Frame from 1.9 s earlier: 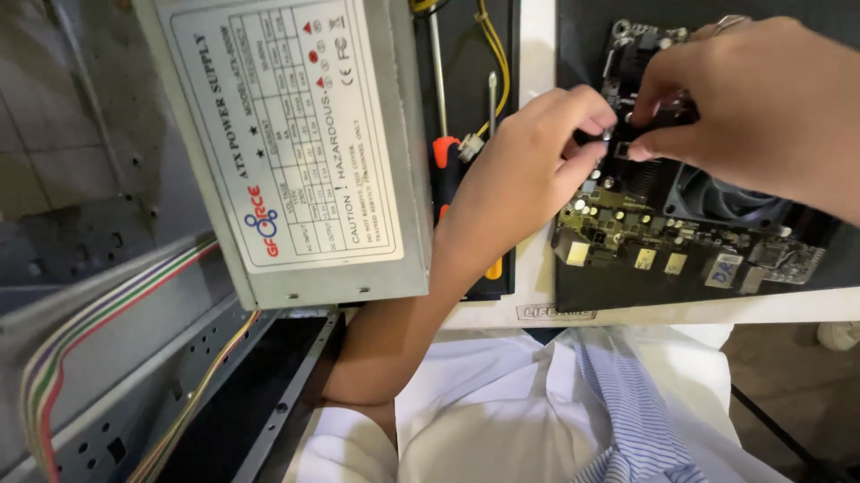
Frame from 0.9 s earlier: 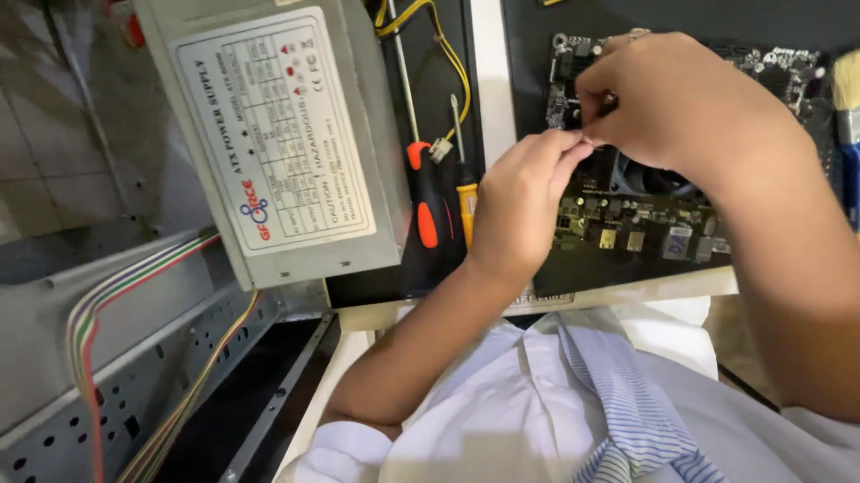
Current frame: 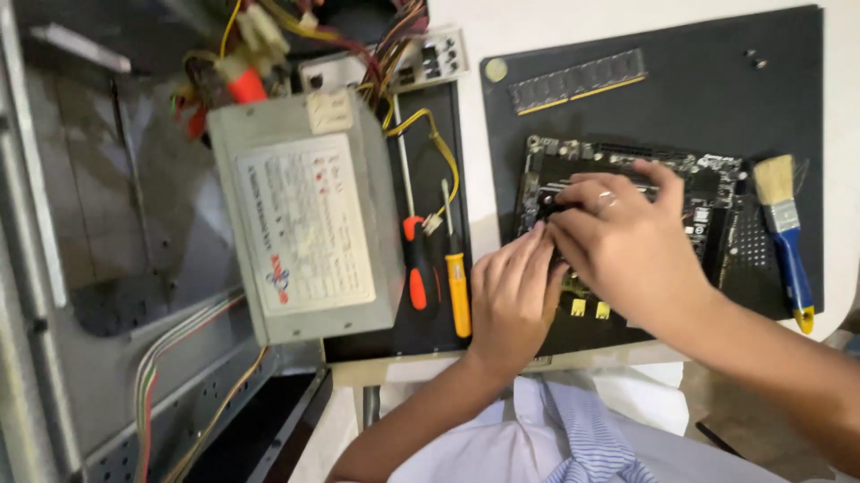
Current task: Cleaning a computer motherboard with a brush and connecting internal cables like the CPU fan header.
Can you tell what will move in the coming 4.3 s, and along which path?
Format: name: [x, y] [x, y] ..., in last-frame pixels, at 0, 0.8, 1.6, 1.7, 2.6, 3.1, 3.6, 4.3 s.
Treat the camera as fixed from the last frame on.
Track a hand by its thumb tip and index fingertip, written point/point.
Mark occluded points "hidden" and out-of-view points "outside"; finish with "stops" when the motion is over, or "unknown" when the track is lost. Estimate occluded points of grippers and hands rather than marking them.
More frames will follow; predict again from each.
left hand: [565, 264]/[552, 235] [566, 260]/[550, 228] [548, 255]/[548, 224] [553, 257]/[548, 224] [541, 226]/[540, 223] [535, 225]/[540, 212] [536, 238]/[541, 222] [542, 246]/[545, 223]
right hand: [555, 223]/[562, 228] [574, 250]/[561, 225] [557, 253]/[568, 237] [558, 252]/[563, 234] [560, 214]/[576, 227] [552, 215]/[560, 215] [552, 218]/[560, 218] [556, 225]/[565, 221]

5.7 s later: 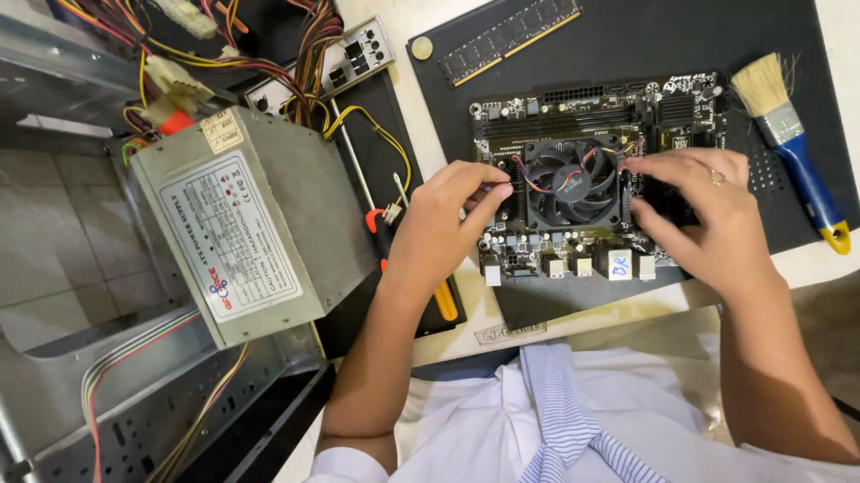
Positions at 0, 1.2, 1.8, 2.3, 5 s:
paintbrush with blue and yellow handle: [790, 148] [790, 148] [790, 148] [790, 148] [734, 93]
left hand: [505, 191]/[508, 185] [505, 195]/[509, 179] [503, 195]/[508, 180] [504, 194]/[505, 179] [482, 239]/[501, 196]
right hand: [634, 200]/[632, 167] [627, 202]/[620, 179] [631, 182]/[629, 176] [631, 185]/[629, 179] [704, 109]/[730, 117]

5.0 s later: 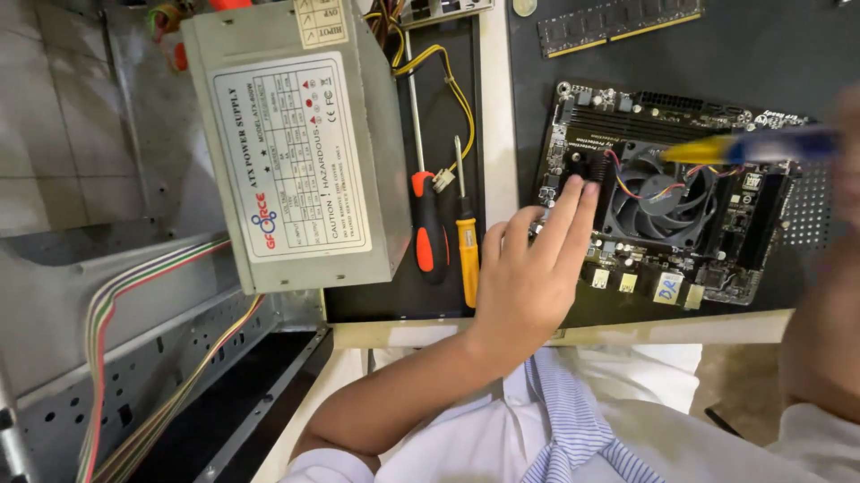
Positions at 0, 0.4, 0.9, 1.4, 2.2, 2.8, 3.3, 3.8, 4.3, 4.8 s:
paintbrush with blue and yellow handle: [806, 144] [701, 137] [715, 164] [695, 151] [694, 148] [741, 98] [793, 41] stops
yellow-handled screwdriver: [465, 223] [465, 223] [465, 223] [465, 223] [465, 223] [465, 223] [465, 223] [476, 206] [742, 105] [684, 154]
left hand: [553, 232]/[590, 191] [573, 226]/[586, 191] [574, 190]/[583, 166] [575, 187]/[585, 168] [576, 186]/[580, 170] [563, 183]/[574, 168] [558, 190]/[568, 213] [563, 206]/[573, 217] [584, 186]/[586, 164] [577, 188]/[586, 158]
right hand: [799, 152]/[819, 166] [686, 128]/[720, 128] [695, 208]/[726, 179] [644, 188]/[704, 173] [696, 171]/[726, 183] unknown

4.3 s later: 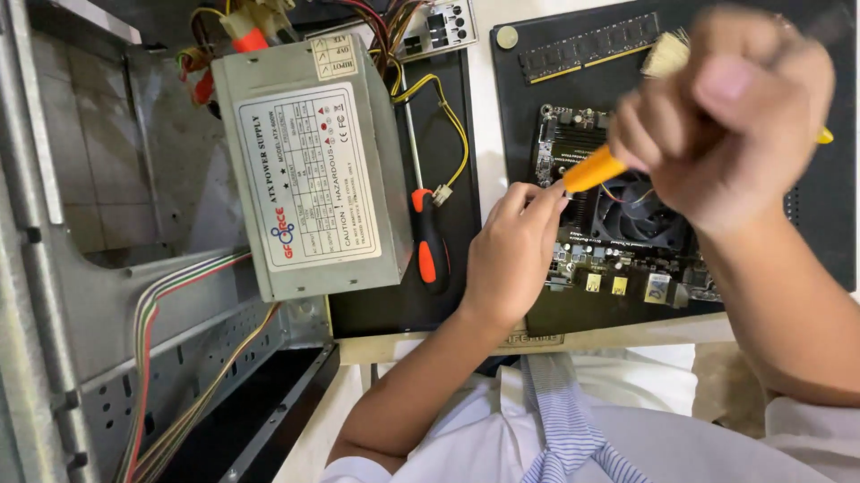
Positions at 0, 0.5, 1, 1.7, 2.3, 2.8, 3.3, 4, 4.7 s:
yellow-handled screwdriver: [665, 138] [636, 179] [620, 193] [682, 165] [651, 170] [656, 167] [654, 185] [482, 103] [489, 118]
right hand: [706, 66]/[728, 109] [627, 151]/[675, 194] [610, 169]/[649, 210] [687, 128]/[744, 176] [680, 140]/[708, 175] [671, 105]/[706, 163] [647, 130]/[686, 200] [475, 76]/[457, 58] [681, 241]/[683, 209]

